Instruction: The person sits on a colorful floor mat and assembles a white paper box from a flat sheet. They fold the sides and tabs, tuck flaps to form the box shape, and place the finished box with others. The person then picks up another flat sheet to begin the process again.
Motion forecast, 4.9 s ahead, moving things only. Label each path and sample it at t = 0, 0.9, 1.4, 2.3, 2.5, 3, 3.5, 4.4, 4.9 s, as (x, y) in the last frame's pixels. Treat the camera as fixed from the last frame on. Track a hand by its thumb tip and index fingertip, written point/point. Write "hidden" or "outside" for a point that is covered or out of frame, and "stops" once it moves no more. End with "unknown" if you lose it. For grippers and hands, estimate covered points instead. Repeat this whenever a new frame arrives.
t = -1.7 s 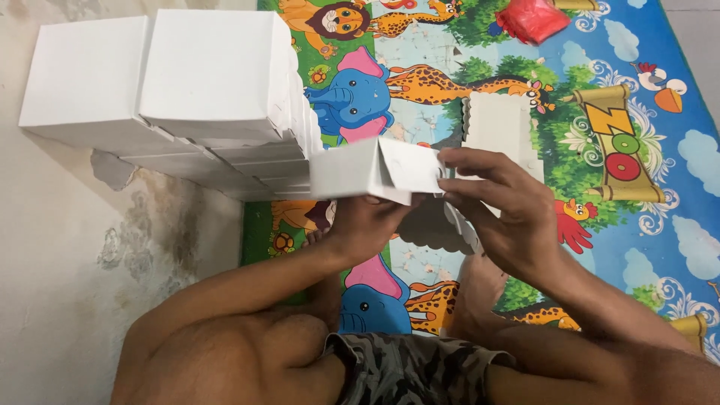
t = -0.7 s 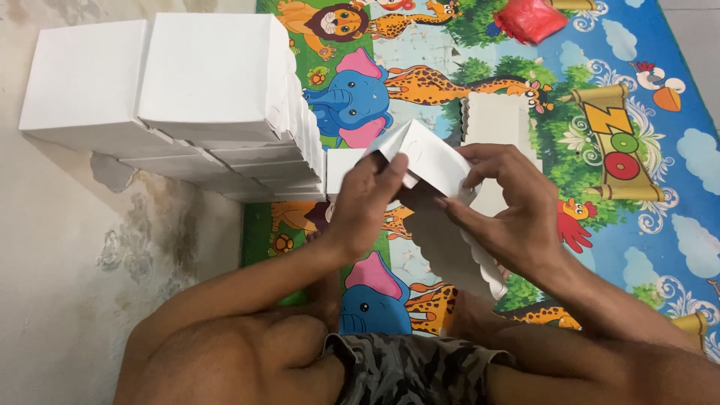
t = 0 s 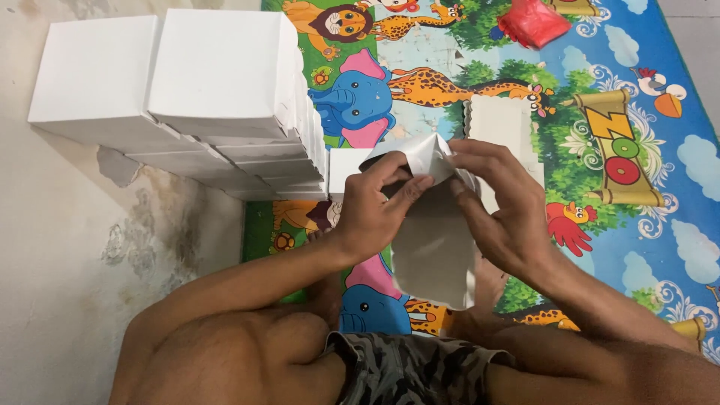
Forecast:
white folded paper box: (428, 186) (428, 181) (426, 179) (410, 180) (416, 180) (414, 183) (431, 189) (503, 139) (446, 159)
left hand: (430, 180)/(419, 183) (443, 198)/(434, 190) (433, 185)/(435, 187) (435, 198)/(439, 180) (438, 205)/(446, 198) (437, 200)/(442, 186) (443, 205)/(446, 211) (461, 265)/(466, 259) (431, 183)/(405, 148)
right hand: (458, 181)/(452, 161) (451, 175)/(455, 176) (446, 178)/(453, 177) (446, 193)/(447, 190) (437, 215)/(452, 205) (439, 210)/(459, 196) (448, 205)/(474, 193) (577, 133)/(561, 133) (487, 155)/(469, 153)

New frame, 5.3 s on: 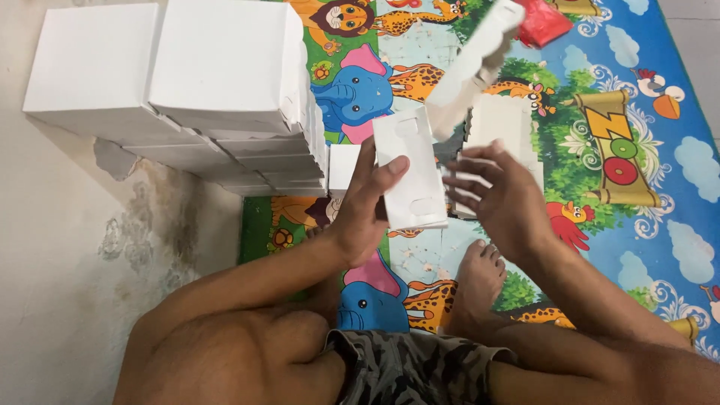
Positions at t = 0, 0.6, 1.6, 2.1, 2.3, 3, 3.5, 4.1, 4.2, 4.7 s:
white folded paper box: (414, 166) (418, 170) (456, 193) (459, 194) (462, 199) (460, 203) (439, 183) (451, 187) (447, 187) (442, 192)
left hand: (405, 162)/(406, 129) (399, 168)/(417, 149) (450, 225)/(442, 147) (453, 244)/(427, 119) (462, 276)/(474, 174) (462, 289)/(468, 172) (441, 221)/(424, 127) (412, 171)/(411, 130) (411, 172)/(409, 133) (423, 182)/(409, 134)
right hand: (492, 152)/(462, 157) (569, 150)/(495, 163) (448, 224)/(469, 125) (458, 207)/(463, 123) (462, 193)/(452, 135) (453, 198)/(440, 149) (414, 237)/(449, 145) (461, 250)/(518, 118) (453, 243)/(490, 131) (474, 193)/(479, 151)

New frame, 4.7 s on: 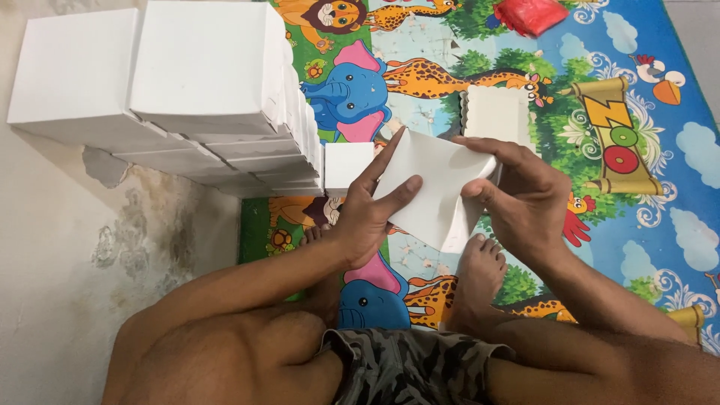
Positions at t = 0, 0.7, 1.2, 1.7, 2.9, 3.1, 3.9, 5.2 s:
white folded paper box: (436, 188) (436, 151) (429, 145) (430, 151) (411, 188) (394, 193) (356, 158) (348, 156)
scalloped flat paper box sheet: (497, 118) (497, 118) (497, 118) (497, 118) (497, 118) (497, 118) (497, 118) (491, 150)
left hand: (417, 179)/(402, 130) (410, 172)/(367, 103) (432, 203)/(374, 107) (392, 168)/(367, 115) (389, 204)/(388, 195) (373, 203)/(371, 199) (335, 220)/(362, 215) (354, 213)/(363, 212)
right hand: (467, 188)/(472, 145) (494, 143)/(475, 123) (474, 151)/(459, 139) (478, 162)/(469, 145) (431, 183)/(452, 157) (407, 198)/(425, 187) (380, 146)/(384, 161) (466, 193)/(481, 177)

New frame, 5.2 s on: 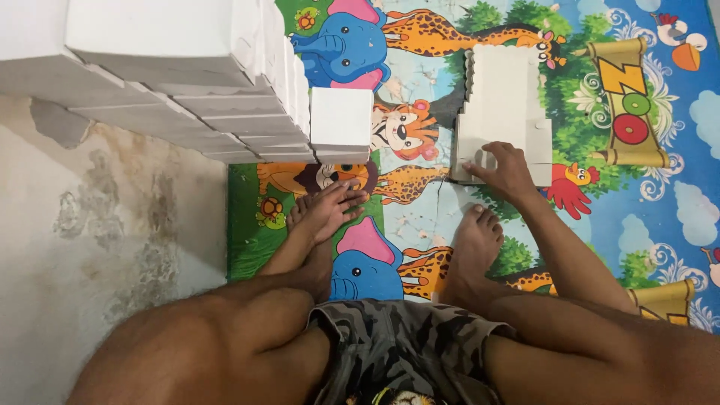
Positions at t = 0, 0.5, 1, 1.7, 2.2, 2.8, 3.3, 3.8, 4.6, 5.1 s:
scalloped flat paper box sheet: (504, 118) (506, 109) (491, 112) (410, 215) (428, 205) (426, 234) (410, 222) (401, 228) (411, 217) (416, 233)
left hand: (348, 185)/(358, 183) (346, 184)/(357, 184) (349, 188)/(360, 184) (389, 198)/(387, 194) (394, 204)/(406, 198) (388, 182)/(404, 168) (393, 180)/(399, 161) (397, 180)/(409, 178) (383, 182)/(374, 201) (372, 170)/(385, 165)
right hand: (468, 165)/(484, 148) (504, 150)/(505, 159) (530, 137)/(531, 159) (399, 270)/(402, 273) (472, 159)/(505, 109) (462, 187)/(453, 181) (433, 195)/(419, 179) (418, 185)/(408, 182) (458, 150)/(459, 130) (458, 180)/(441, 174)

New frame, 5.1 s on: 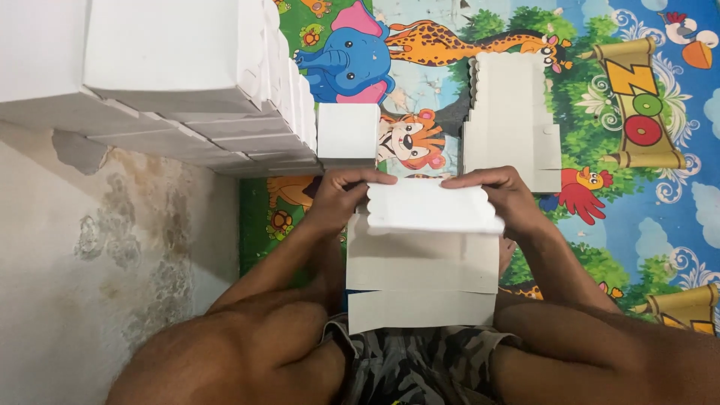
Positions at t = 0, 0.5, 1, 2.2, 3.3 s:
scalloped flat paper box sheet: (424, 245) (412, 217) (415, 225) (510, 85) (414, 161)
left hand: (379, 181)/(392, 176) (388, 187)/(391, 174) (401, 196)/(406, 189) (400, 225)/(411, 165) (367, 169)/(357, 201)
right hand: (465, 189)/(448, 183) (470, 195)/(441, 172) (428, 198)/(423, 197) (469, 184)/(473, 154) (505, 178)/(478, 164)

